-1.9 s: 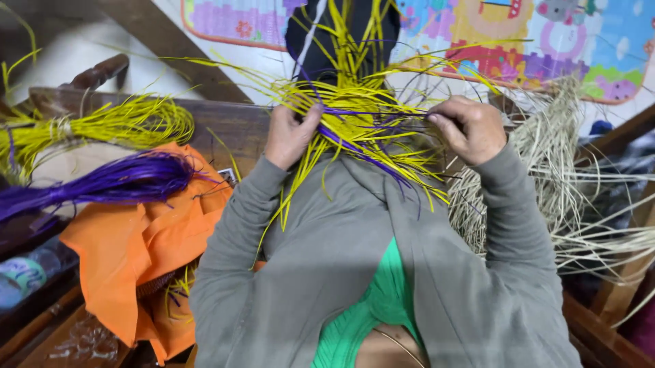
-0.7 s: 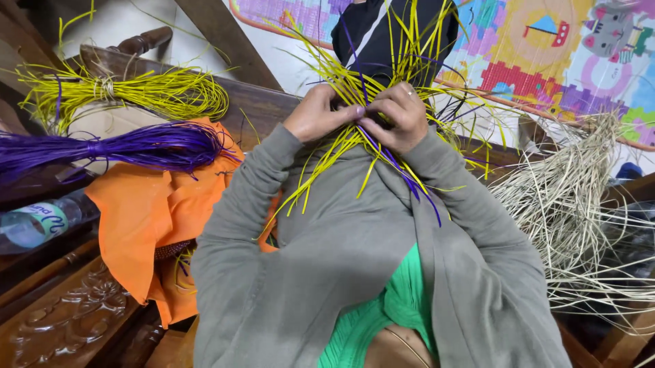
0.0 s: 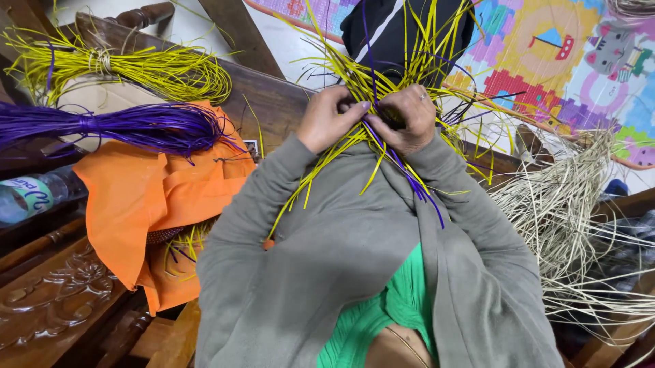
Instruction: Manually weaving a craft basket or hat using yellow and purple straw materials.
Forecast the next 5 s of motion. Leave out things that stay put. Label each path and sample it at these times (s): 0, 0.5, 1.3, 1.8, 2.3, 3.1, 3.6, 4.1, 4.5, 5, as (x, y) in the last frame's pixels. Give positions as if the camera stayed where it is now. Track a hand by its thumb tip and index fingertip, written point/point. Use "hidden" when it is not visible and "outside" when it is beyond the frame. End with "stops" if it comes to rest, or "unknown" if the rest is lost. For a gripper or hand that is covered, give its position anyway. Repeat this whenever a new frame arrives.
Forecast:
yellow and purple straw weaving: (389, 107) (393, 109) stops
left hand: (365, 106)/(353, 106) (376, 104)/(373, 101) (376, 101)/(379, 108) (374, 117)/(377, 115) (379, 105)/(378, 102) (376, 108)/(370, 104) stops
right hand: (369, 116)/(384, 104) (385, 110)/(390, 101) (394, 112)/(394, 105) (394, 118)/(387, 106) (393, 120)/(396, 112) (389, 117)/(397, 111) (391, 121)/(398, 113) (380, 93)/(382, 85) (427, 100)/(418, 100) (389, 123)/(390, 112)

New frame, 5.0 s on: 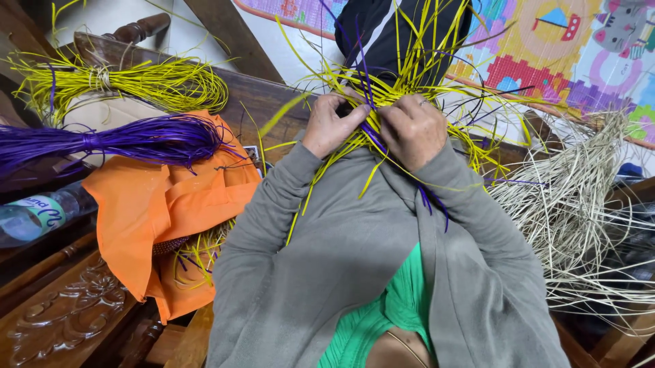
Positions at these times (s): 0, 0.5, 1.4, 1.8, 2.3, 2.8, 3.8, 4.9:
left hand: (366, 107)/(367, 104) (368, 108)/(364, 101) (367, 110)/(361, 111) (370, 109)/(362, 110) (362, 109)/(355, 113) (359, 112)/(356, 113) (360, 115)/(357, 108) (363, 113)/(363, 105)
right hand: (382, 124)/(382, 112) (383, 113)/(380, 102) (383, 118)/(381, 109) (388, 126)/(383, 118) (382, 121)/(376, 110) (382, 124)/(367, 109) (375, 112)/(366, 106) (373, 109)/(371, 97)

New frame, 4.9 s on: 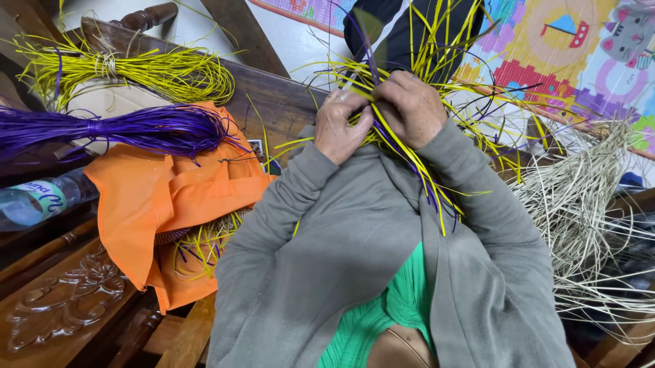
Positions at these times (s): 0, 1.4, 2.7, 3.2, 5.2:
yellow and purple straw weaving: (395, 105) (396, 108) (404, 98) (408, 88) (398, 107)
left hand: (369, 110)/(369, 103) (373, 106)/(363, 111) (314, 130)/(306, 111) (383, 72)/(387, 83) (378, 98)/(373, 97)
right hand: (379, 107)/(378, 95) (371, 152)/(392, 119) (412, 130)/(404, 123) (415, 128)/(412, 114) (602, 220)/(634, 198)

